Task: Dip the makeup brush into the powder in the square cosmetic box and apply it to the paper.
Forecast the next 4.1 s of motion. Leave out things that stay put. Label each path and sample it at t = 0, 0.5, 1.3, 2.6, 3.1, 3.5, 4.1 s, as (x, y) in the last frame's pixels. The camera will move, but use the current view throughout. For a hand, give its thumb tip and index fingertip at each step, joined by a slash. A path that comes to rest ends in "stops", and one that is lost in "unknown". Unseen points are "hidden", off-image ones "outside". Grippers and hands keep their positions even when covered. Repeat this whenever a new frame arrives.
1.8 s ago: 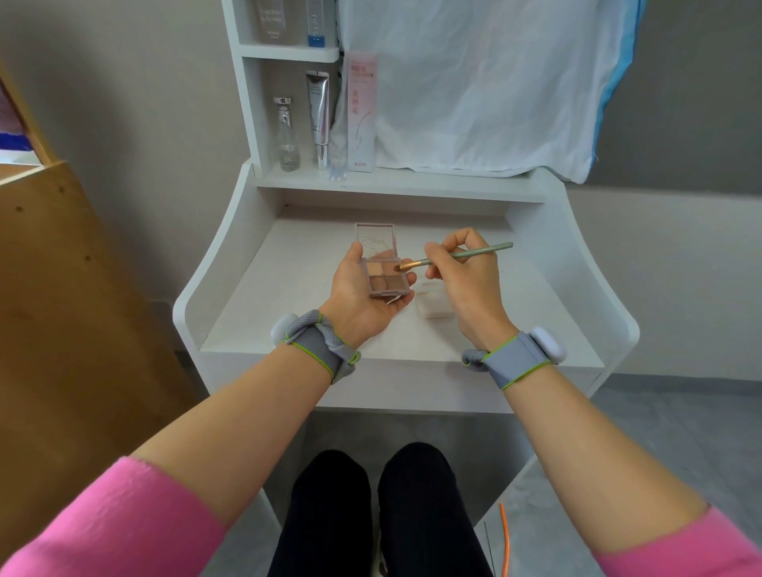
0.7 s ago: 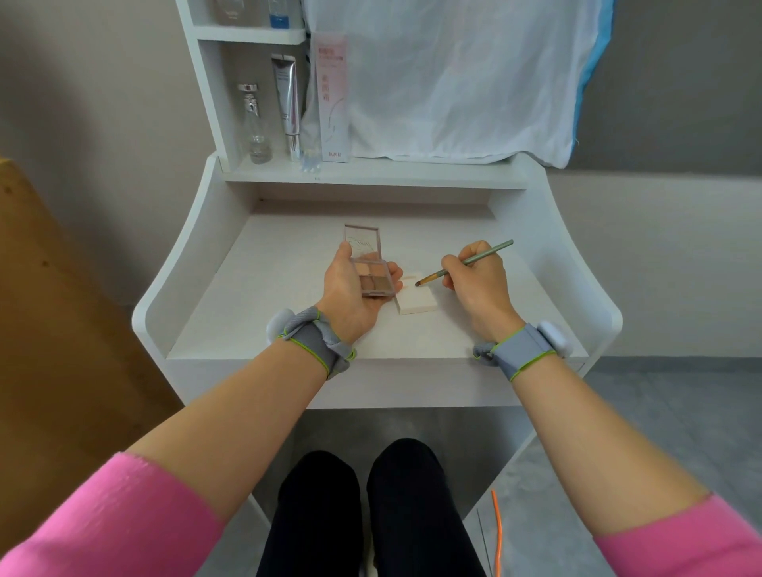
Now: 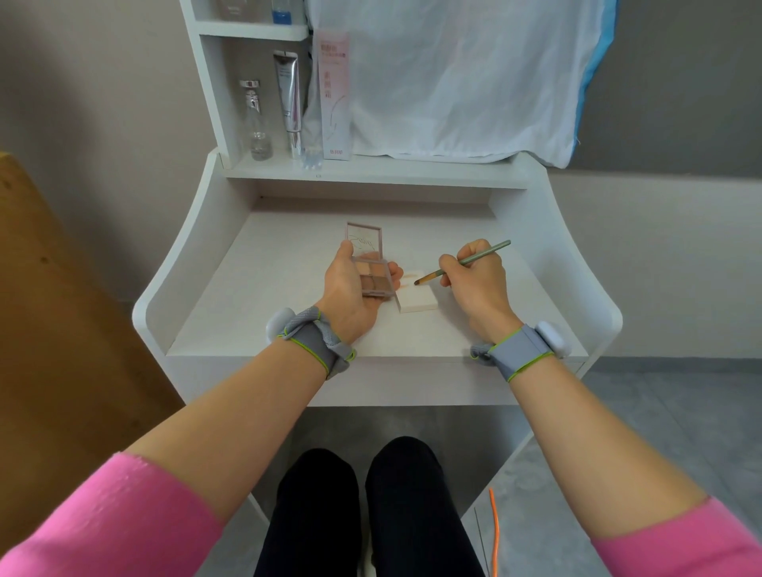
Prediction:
square eyeshadow palette: (373, 271) (374, 271) (363, 271) stops
green-handled makeup brush: (463, 262) (464, 262) (477, 242) (404, 256) (420, 253) (412, 258) (412, 257)
left hand: (351, 241)/(387, 255) (351, 241)/(388, 254) (341, 243)/(383, 256) (332, 243)/(379, 251) (324, 239)/(377, 248) (326, 242)/(373, 249) (331, 242)/(376, 250)
right hand: (445, 260)/(456, 258) (449, 258)/(459, 258) (455, 238)/(464, 240) (385, 242)/(381, 254) (390, 235)/(399, 255) (381, 249)/(403, 258) (381, 246)/(403, 254)

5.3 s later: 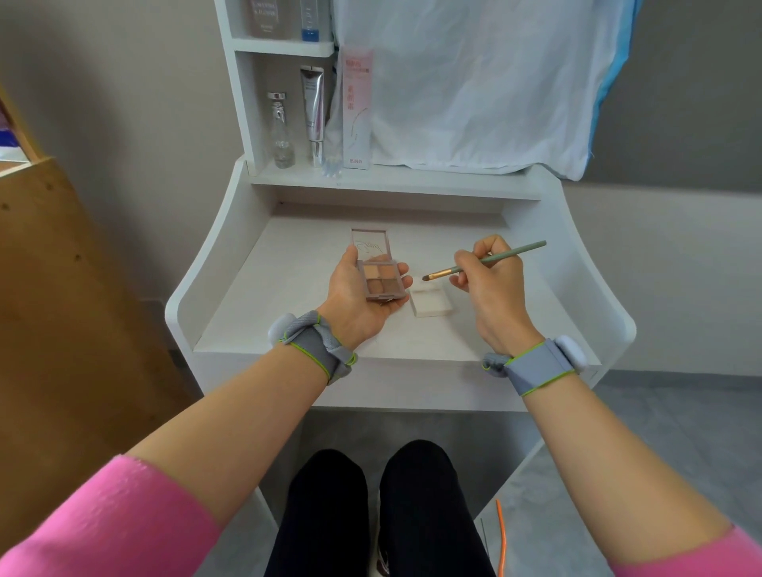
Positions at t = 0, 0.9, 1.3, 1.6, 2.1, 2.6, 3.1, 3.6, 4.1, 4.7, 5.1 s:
green-handled makeup brush: (483, 261) (466, 273) (463, 275) (467, 273) (465, 274) (464, 274) (468, 272) (472, 272) (487, 253) (458, 252) (440, 258)
right hand: (458, 258)/(473, 258) (449, 274)/(459, 276) (446, 275)/(456, 278) (451, 274)/(459, 275) (448, 276)/(456, 276) (448, 276)/(457, 277) (455, 272)/(463, 275) (459, 272)/(466, 274) (463, 231)/(472, 254) (433, 237)/(453, 257) (416, 237)/(430, 253)

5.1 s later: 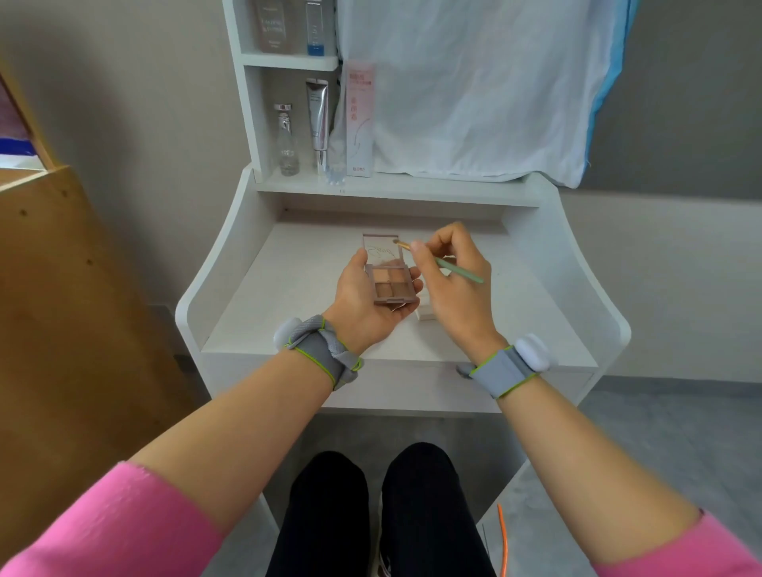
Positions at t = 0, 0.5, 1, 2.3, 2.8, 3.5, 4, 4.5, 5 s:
green-handled makeup brush: (441, 262) (451, 264) (460, 268) (466, 269) (460, 272) (492, 269) (492, 281) (489, 280) (485, 281)
right hand: (417, 241)/(430, 257) (432, 240)/(432, 259) (445, 241)/(452, 271) (450, 246)/(455, 275) (444, 250)/(447, 276) (478, 242)/(457, 264) (472, 262)/(480, 280) (471, 265)/(479, 283) (467, 265)/(474, 283)

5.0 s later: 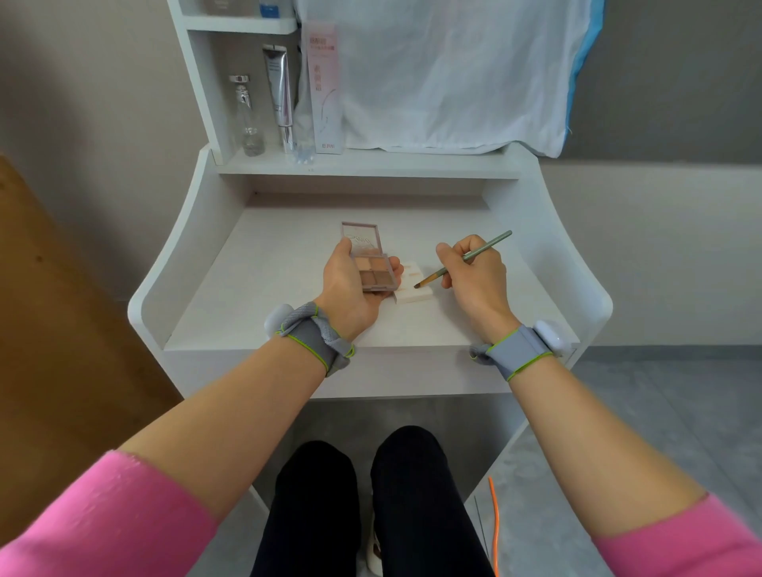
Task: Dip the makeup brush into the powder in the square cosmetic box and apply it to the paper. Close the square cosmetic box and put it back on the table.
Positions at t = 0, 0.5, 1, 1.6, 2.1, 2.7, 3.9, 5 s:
square eyeshadow palette: (371, 267) (372, 267) (372, 267) (366, 266) (362, 265) (367, 263) (367, 270) (349, 275)
green-handled makeup brush: (463, 259) (463, 260) (474, 259) (470, 256) (470, 256) (468, 237) (411, 259) (370, 262)
left hand: (351, 238)/(385, 252) (350, 238)/(385, 252) (351, 238)/(386, 252) (345, 239)/(381, 249) (341, 240)/(377, 248) (337, 228)/(395, 244) (336, 229)/(395, 252) (344, 249)/(358, 262)
right hand: (444, 243)/(451, 263) (444, 243)/(451, 264) (458, 243)/(460, 260) (456, 239)/(454, 257) (457, 238)/(453, 257) (444, 218)/(422, 225) (378, 289)/(385, 272) (341, 296)/(356, 266)

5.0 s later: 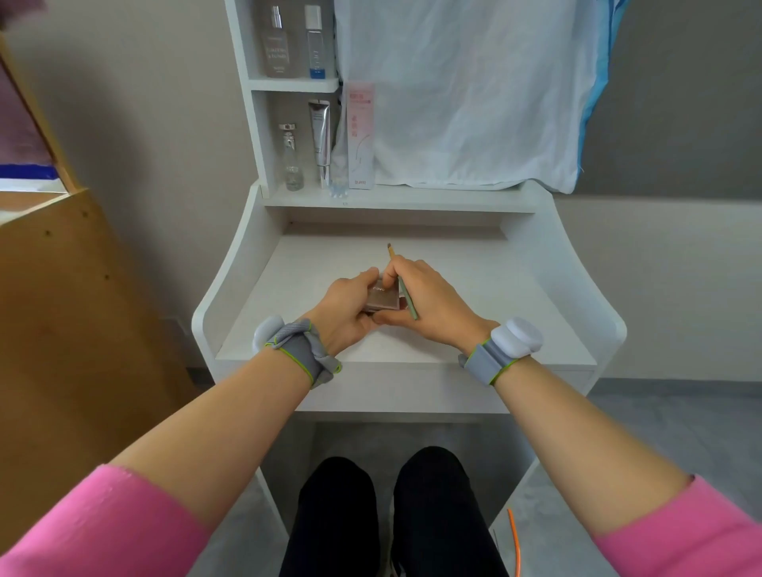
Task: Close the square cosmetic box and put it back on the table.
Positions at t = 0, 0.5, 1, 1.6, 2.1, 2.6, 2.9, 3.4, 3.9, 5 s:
square eyeshadow palette: (382, 296) (366, 304) (366, 307) (369, 308) hidden hidden hidden hidden hidden (368, 308)
green-handled makeup brush: (402, 284) (385, 289) (385, 292) (412, 274) (410, 305) (411, 307) (412, 305) (410, 308) stops
left hand: (378, 273)/(390, 285) (361, 286)/(360, 296) (357, 288)/(355, 298) (361, 281)/(364, 286) (382, 293)/(382, 297) (381, 295)/(380, 296) (395, 293)/(392, 305) (409, 302)/(395, 317) (409, 305)/(396, 316) (372, 292)/(367, 282)
right hand: (374, 315)/(388, 288) (357, 322)/(372, 291) (358, 321)/(372, 294) (400, 266)/(402, 281) (416, 298)/(399, 294) (417, 299)/(401, 294) (416, 299)/(402, 292) (417, 296)/(403, 295) (415, 293)/(405, 296) (384, 284)/(398, 264)

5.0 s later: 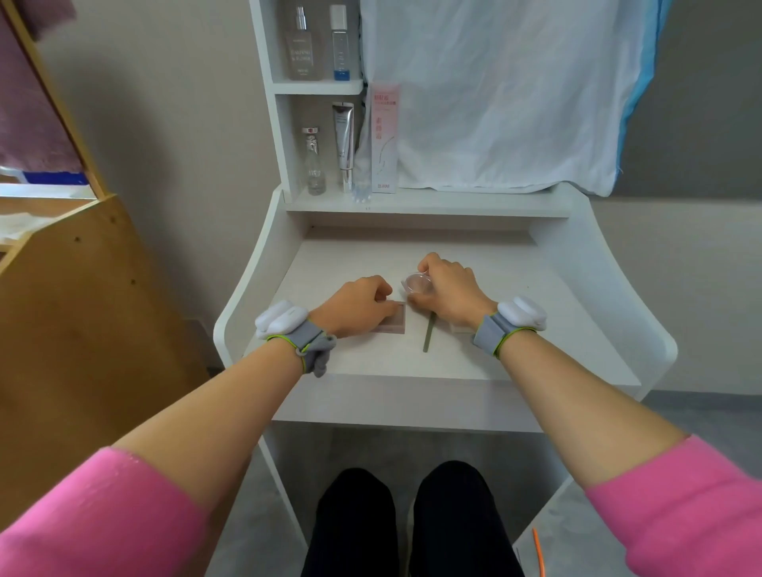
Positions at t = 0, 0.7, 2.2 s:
square eyeshadow palette: (391, 318) (392, 317) (426, 197)
small round clear pink compact: (417, 284) (428, 285) (463, 194)
left hand: (395, 302)/(389, 290) (389, 325)/(398, 298) (426, 206)/(425, 183)
right hand: (407, 292)/(422, 271) (419, 292)/(435, 275) (461, 201)/(470, 186)

